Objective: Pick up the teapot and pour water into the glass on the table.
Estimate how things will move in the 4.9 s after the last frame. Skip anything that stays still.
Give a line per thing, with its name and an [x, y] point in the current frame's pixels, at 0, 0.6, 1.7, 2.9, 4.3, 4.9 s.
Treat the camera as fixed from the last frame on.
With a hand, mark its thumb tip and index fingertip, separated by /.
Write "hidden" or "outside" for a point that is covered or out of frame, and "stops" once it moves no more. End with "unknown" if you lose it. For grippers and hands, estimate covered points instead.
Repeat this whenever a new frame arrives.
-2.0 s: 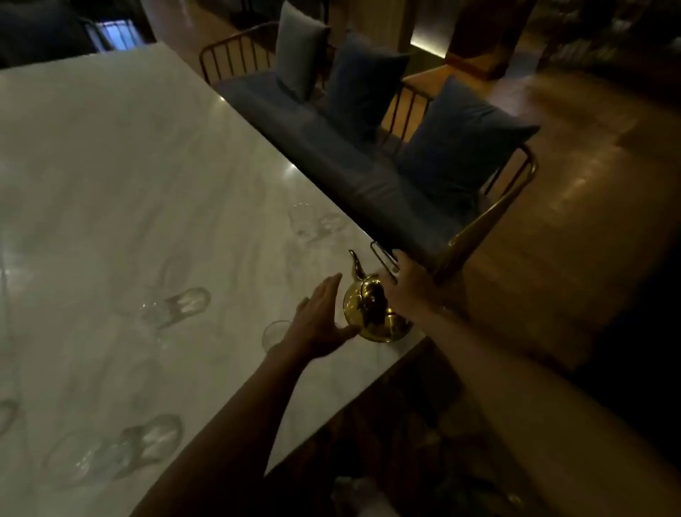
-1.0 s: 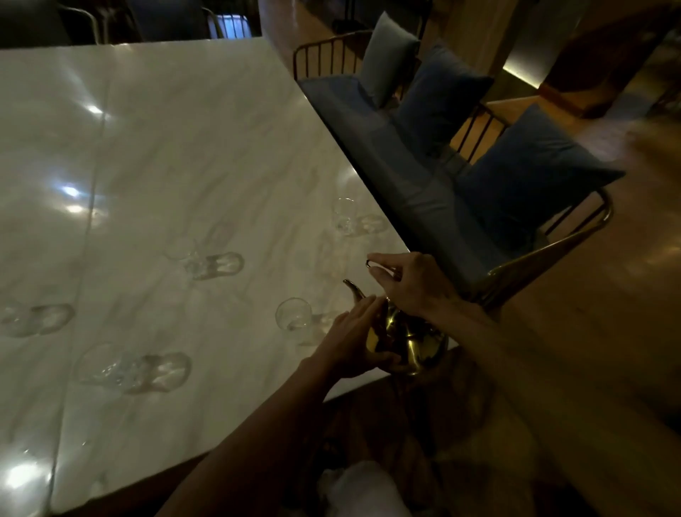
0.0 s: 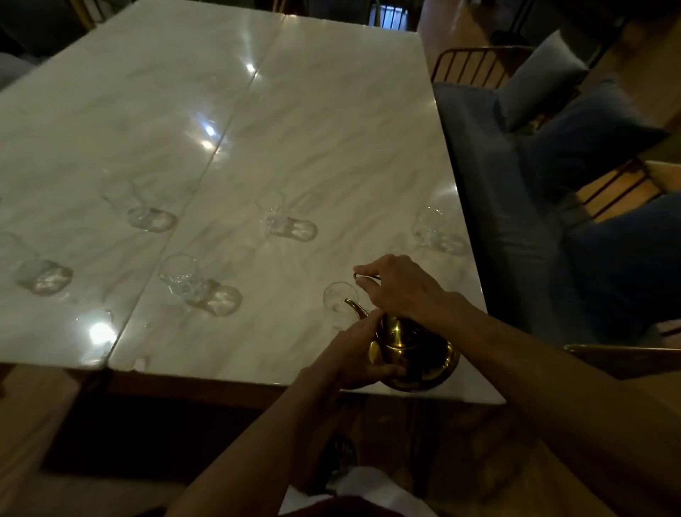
gold metal teapot: [412, 348] [417, 344] [424, 349] [424, 345] [490, 246] [492, 239]
left hand: [404, 368]/[394, 308] [406, 365]/[395, 305] [413, 368]/[400, 305] [412, 366]/[402, 306] [475, 255]/[481, 215] [483, 248]/[476, 214]
right hand: [357, 276]/[354, 265] [362, 275]/[357, 266] [367, 281]/[361, 270] [373, 275]/[368, 263] [471, 172]/[467, 157] [460, 177]/[454, 168]

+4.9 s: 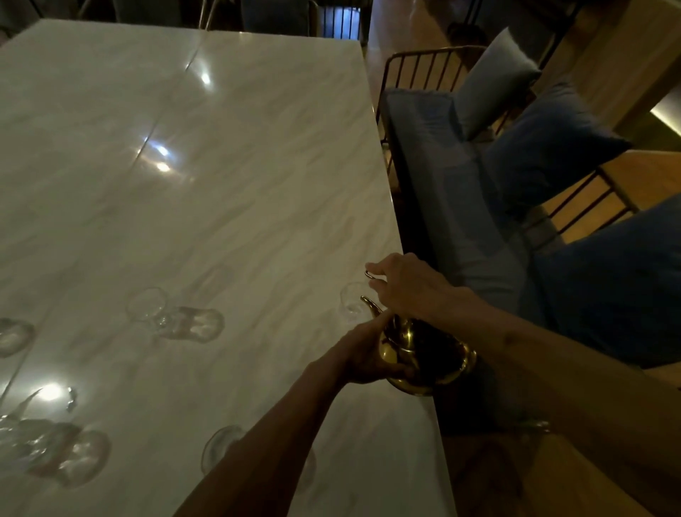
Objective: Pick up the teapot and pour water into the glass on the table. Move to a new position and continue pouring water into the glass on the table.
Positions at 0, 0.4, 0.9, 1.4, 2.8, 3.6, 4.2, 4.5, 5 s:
gold metal teapot: [424, 352] [428, 351] [431, 348] [432, 347] [416, 363] [219, 353] [151, 350] [154, 348] [159, 344]
left hand: [412, 368]/[405, 309] [419, 368]/[410, 306] [415, 364]/[412, 309] [417, 364]/[404, 305] [398, 373]/[402, 318] [214, 369]/[209, 304] [151, 367]/[150, 307] stops
right hand: [370, 280]/[366, 260] [371, 281]/[367, 264] [380, 286]/[369, 264] [386, 282]/[372, 268] [387, 283]/[375, 249] [160, 279]/[136, 246] [76, 290]/[78, 266] [80, 289]/[85, 270] [89, 288]/[94, 271]

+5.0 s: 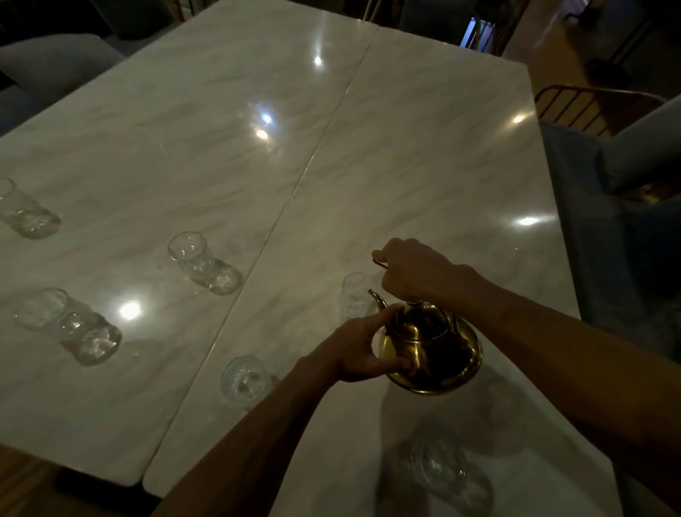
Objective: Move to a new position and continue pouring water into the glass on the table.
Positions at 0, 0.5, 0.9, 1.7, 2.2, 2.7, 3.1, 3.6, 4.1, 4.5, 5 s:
gold metal teapot: [428, 345] [431, 345] [432, 344] [433, 347] [418, 355] [411, 392] [374, 428] [352, 428] [343, 423] stops
left hand: [407, 359]/[402, 302] [409, 358]/[406, 301] [408, 357]/[404, 301] [409, 360]/[407, 304] [399, 367]/[397, 304] [395, 408]/[374, 333] [364, 449]/[326, 371] [341, 451]/[300, 378] [328, 450]/[290, 376] stops
right hand: [387, 276]/[375, 257] [388, 276]/[376, 256] [384, 274]/[376, 256] [388, 274]/[377, 254] [399, 279]/[383, 247] [368, 320]/[348, 276] [292, 371]/[258, 340] [268, 391]/[231, 366] [249, 382]/[212, 357] [238, 381]/[211, 350] [234, 385]/[220, 351]

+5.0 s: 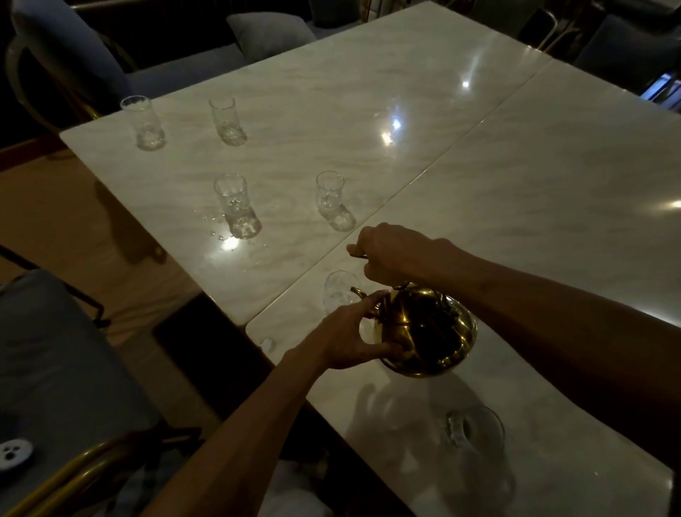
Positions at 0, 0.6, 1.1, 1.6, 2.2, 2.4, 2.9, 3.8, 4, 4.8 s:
gold metal teapot: [425, 328] [429, 328] [434, 329] [436, 335] [430, 316] [414, 276] [366, 209] [358, 192] [358, 192] [363, 195]
left hand: [400, 346]/[387, 287] [400, 347]/[391, 287] [404, 346]/[394, 287] [411, 354]/[395, 291] [422, 336]/[413, 262] [402, 291]/[404, 223] [352, 222]/[366, 177] [343, 204]/[352, 169] stops
right hand: [362, 259]/[356, 238] [366, 257]/[362, 235] [367, 258]/[363, 235] [375, 265]/[359, 243] [412, 235]/[392, 194] [402, 193]/[384, 150] [355, 140]/[351, 111] [330, 142]/[331, 128] [330, 143]/[330, 131] [332, 144]/[332, 134]

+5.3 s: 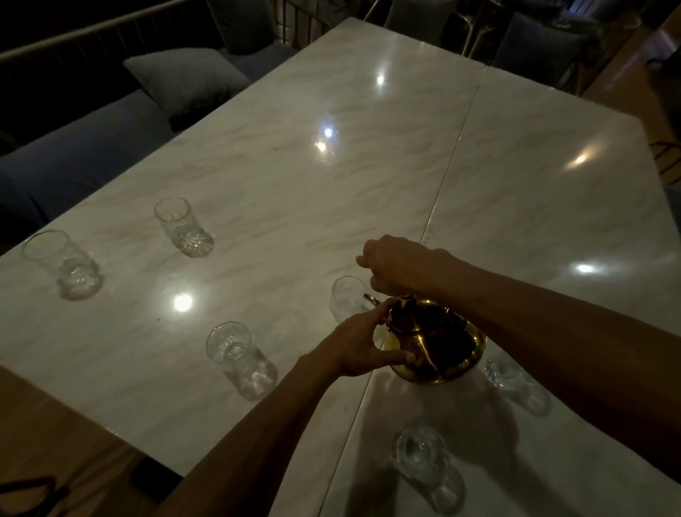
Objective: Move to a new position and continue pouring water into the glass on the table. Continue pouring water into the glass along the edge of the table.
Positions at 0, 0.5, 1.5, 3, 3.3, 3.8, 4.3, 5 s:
gold metal teapot: [432, 338] [434, 338] [423, 353] [307, 399] [302, 394] [302, 389] stops
left hand: [411, 354]/[396, 294] [412, 355]/[396, 296] [405, 370]/[398, 304] [283, 429]/[272, 350] [276, 424]/[265, 346] [278, 418]/[269, 345] [280, 418]/[265, 342] [270, 419]/[257, 344]
right hand: [368, 273]/[358, 253] [367, 274]/[358, 255] [396, 285]/[379, 238] [232, 340]/[212, 311] [224, 333]/[207, 305] [201, 323]/[214, 306] [199, 322]/[212, 303] [190, 328]/[202, 308]

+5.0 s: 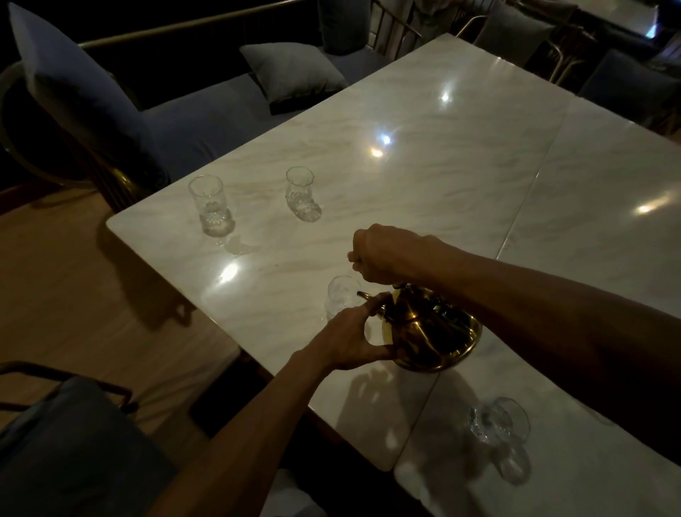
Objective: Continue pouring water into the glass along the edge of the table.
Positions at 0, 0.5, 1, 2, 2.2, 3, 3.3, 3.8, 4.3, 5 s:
gold metal teapot: [430, 326] [432, 330] [440, 331] [378, 233] [343, 208] [334, 179] [329, 178] [335, 176] stops
left hand: [401, 348]/[386, 291] [401, 351]/[389, 293] [407, 351]/[391, 295] [362, 256]/[354, 196] [331, 228]/[332, 177] [313, 196]/[319, 163] [310, 195]/[316, 164] [315, 192]/[321, 163] [314, 189]/[318, 158] [314, 187]/[318, 154]
right hand: [353, 262]/[357, 250] [356, 262]/[361, 250] [367, 261]/[371, 248] [355, 160]/[350, 138] [318, 145]/[315, 118] [302, 131]/[292, 116] [296, 132]/[288, 120] [298, 125]/[297, 118] stops

